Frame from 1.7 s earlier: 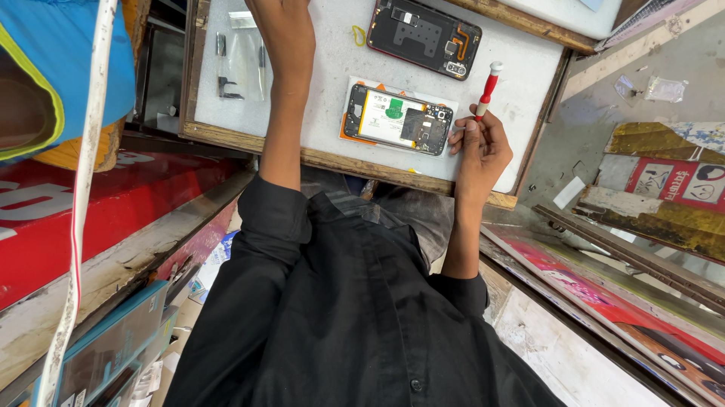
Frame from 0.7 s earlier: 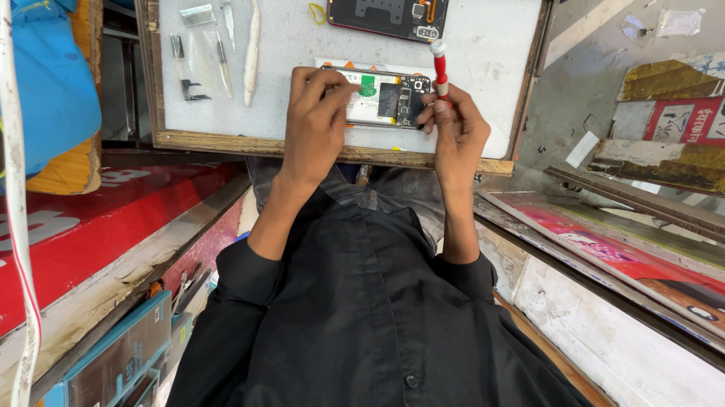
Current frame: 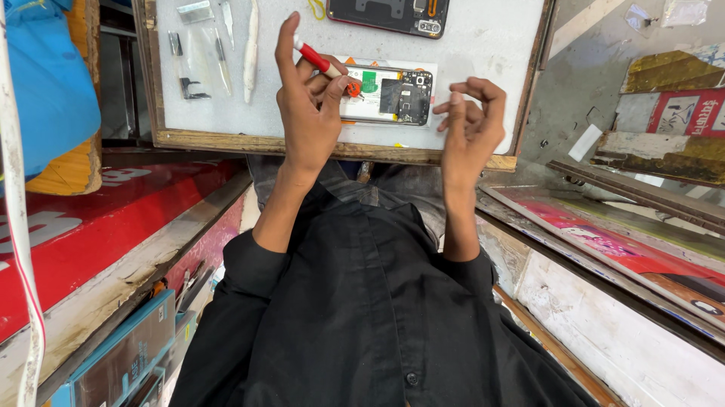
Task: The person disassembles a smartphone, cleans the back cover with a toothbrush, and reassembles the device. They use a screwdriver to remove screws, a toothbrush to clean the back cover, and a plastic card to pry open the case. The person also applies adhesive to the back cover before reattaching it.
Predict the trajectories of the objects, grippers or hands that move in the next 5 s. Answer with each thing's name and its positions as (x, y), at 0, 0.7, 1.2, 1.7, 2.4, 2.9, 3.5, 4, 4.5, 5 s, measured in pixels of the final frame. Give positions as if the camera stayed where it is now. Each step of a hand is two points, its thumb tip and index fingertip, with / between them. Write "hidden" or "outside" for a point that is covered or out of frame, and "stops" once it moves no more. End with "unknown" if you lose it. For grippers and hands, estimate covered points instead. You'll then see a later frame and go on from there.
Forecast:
red precision screwdriver: (328, 69) (336, 69) (372, 68) (373, 69) (417, 96) (416, 94) (414, 92) hidden hidden hidden
left hand: (348, 74)/(294, 22) (358, 77)/(303, 23) (391, 77)/(345, 19) (388, 77)/(354, 22) (414, 106)/(455, 84) (412, 98)/(448, 73) (420, 94)/(443, 62) (416, 110)/(448, 75) (414, 115)/(449, 78) (411, 121)/(449, 93)
right hand: (455, 94)/(467, 81) (472, 103)/(477, 96) (440, 112)/(444, 106) (438, 111)/(441, 106) (440, 111)/(443, 104) (442, 112)/(443, 105) (443, 115)/(443, 108) (445, 114)/(446, 104) (448, 113)/(450, 98) (440, 110)/(445, 94)

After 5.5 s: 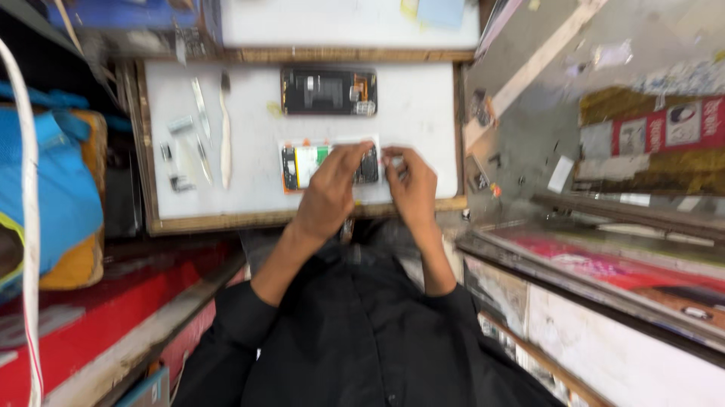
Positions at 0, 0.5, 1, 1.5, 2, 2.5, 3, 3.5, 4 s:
red precision screwdriver: hidden (289, 129) (272, 144) (254, 159) stops
black and red phone back cover: (328, 92) (328, 92) (328, 92) (335, 102) (334, 103) (377, 98) (399, 116) (385, 108) (389, 112)
small SIM card tray: (305, 86) (305, 86) (305, 86) (317, 94) (288, 117) (296, 108) (293, 100) stops
left hand: (349, 176)/(370, 143) (303, 142)/(269, 112) (276, 149)/(272, 135) (311, 91)/(310, 87) (286, 114)/(284, 116) (289, 104)/(288, 106) (283, 94)/(281, 93) (193, 151)/(191, 144) (213, 161)/(211, 153)
right hand: (388, 162)/(388, 153) (384, 164)/(382, 152) (378, 122)/(379, 105) (380, 102)/(379, 79) (383, 102)/(387, 91) (424, 97)/(426, 91) (449, 116)/(444, 109) (434, 130)/(432, 119) (428, 139)/(428, 129)

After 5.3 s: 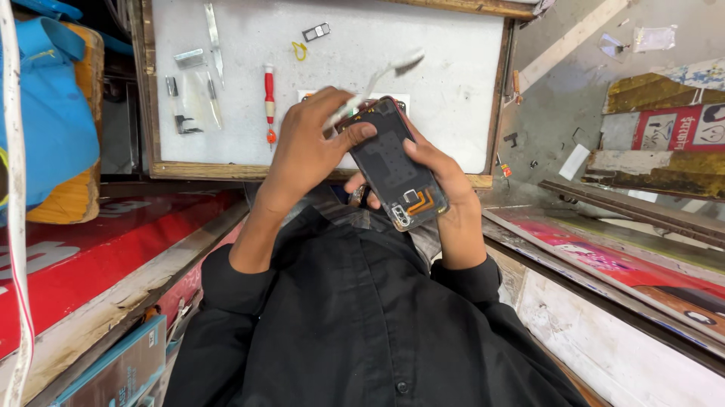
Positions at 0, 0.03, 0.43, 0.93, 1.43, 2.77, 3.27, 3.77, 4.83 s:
black and red phone back cover: (392, 163) (395, 161) (437, 185) (474, 189) (471, 198) (460, 104) (447, 105) (436, 106) (436, 106)
white toothbrush: (362, 95) (361, 95) (348, 122) (360, 152) (367, 132) (315, 113) (275, 127) (252, 118) (185, 207)
clear plastic spray bottle: hidden hidden hidden hidden hidden hidden hidden (344, 0) (196, 176)
left hand: (372, 130)/(358, 104) (363, 126)/(358, 98) (319, 118)/(367, 116) (326, 148)/(381, 143) (338, 144)/(382, 129) (299, 135)/(315, 104) (273, 141)/(274, 113) (249, 137)/(250, 107) (181, 223)/(190, 194)
right hand: (423, 129)/(375, 108) (421, 131)/(374, 109) (454, 152)/(389, 154) (486, 181)/(479, 166) (473, 170)/(421, 154) (477, 96)/(478, 71) unknown

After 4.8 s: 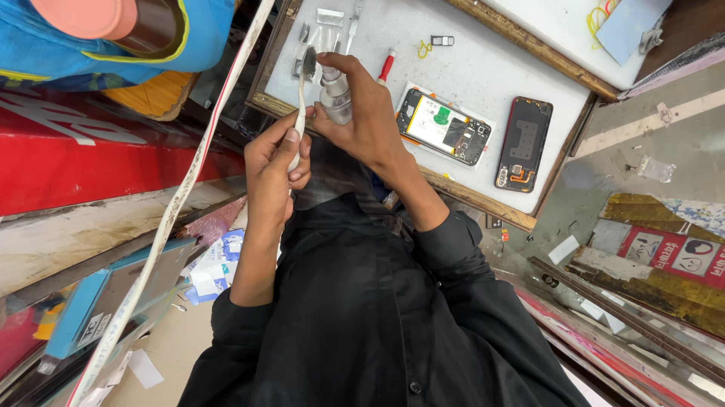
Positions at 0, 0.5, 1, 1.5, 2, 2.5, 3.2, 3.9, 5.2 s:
black and red phone back cover: (523, 144) (523, 144) (523, 144) (527, 151) (517, 215) (542, 233) (512, 241) (517, 239) (551, 175)
white toothbrush: (300, 119) (310, 116) (273, 86) (298, 75) (483, 144) (475, 150) (450, 158) (452, 155) (467, 142)
clear plastic spray bottle: (335, 95) (453, 35) hidden hidden hidden hidden hidden hidden hidden
left hand: (297, 129)/(311, 110) (308, 126)/(320, 107) (272, 118)/(268, 75) (297, 105)/(305, 69) (454, 123)/(501, 143) (455, 130)/(491, 147) (411, 146)/(456, 160) (403, 152)/(462, 158) (420, 164)/(474, 140)
right hand: (315, 107)/(325, 55) (398, 55)/(468, 3) unknown

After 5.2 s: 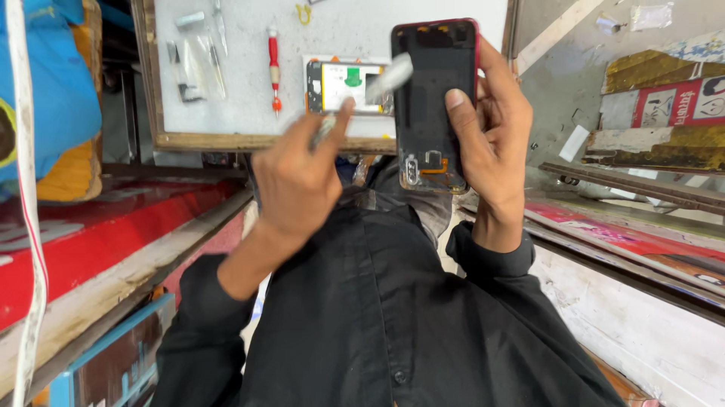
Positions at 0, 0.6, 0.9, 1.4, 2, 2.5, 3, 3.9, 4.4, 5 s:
black and red phone back cover: (435, 105) (510, 71) (497, 73) (492, 86) (526, 84) (509, 79) (541, 105) (574, 128) (560, 99) (517, 79)
white toothbrush: (349, 109) (380, 162) (388, 119) (407, 101) (380, 153) (381, 145) (393, 158) (413, 170) (436, 166) (415, 163)
left hand: (320, 153)/(349, 105) (348, 193)/(380, 147) (358, 163)/(384, 116) (370, 146)/(396, 96) (349, 183)/(379, 135) (354, 179)/(382, 131) (372, 197)/(392, 147) (386, 219)/(410, 164) (390, 195)/(435, 155) (383, 192)/(425, 153)
right hand: (454, 94)/(471, 39) (518, 70)/(557, 8) (531, 64)/(584, 13) (514, 85)/(567, 46) (545, 85)/(602, 40) (574, 73)/(506, 39) (564, 141)/(589, 46) (578, 172)/(620, 92) (626, 138)/(614, 58) (602, 104)/(541, 41)

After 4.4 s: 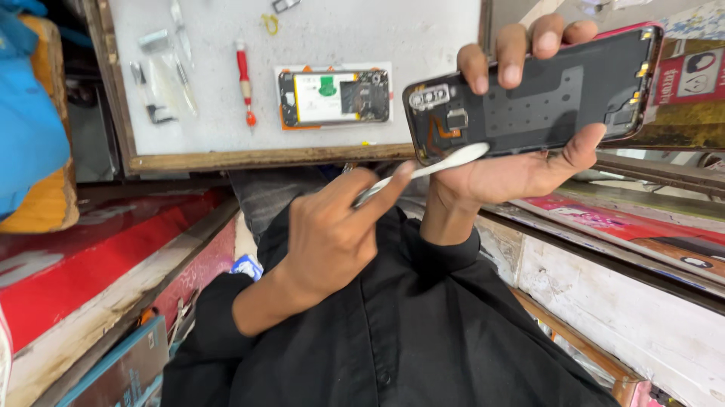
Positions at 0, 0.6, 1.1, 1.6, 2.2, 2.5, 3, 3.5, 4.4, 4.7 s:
black and red phone back cover: (532, 99) (488, 80) (448, 79) (443, 108) (438, 119) (423, 119) (427, 113) (456, 95) (528, 92) (541, 98)
white toothbrush: (413, 174) (393, 171) (429, 149) (406, 101) (381, 144) (371, 111) (376, 122) (362, 174) (368, 185) (398, 196)
left hand: (369, 205)/(410, 164) (364, 201)/(401, 161) (389, 198)/(418, 149) (361, 144)/(403, 94) (337, 150)/(389, 119) (330, 132)/(375, 94) (335, 148)/(388, 112) (316, 198)/(369, 164) (345, 211)/(368, 173) (369, 220)/(399, 183)
right hand: (601, 137)/(583, 54) (576, 101)/(509, 41) (564, 91)/(453, 35) (535, 98)/(427, 27) (512, 57)/(413, 37) (487, 56)/(407, 31) (494, 44)/(411, 29) (536, 45)/(444, 31) (631, 100)/(566, 51) (627, 134)/(594, 49)

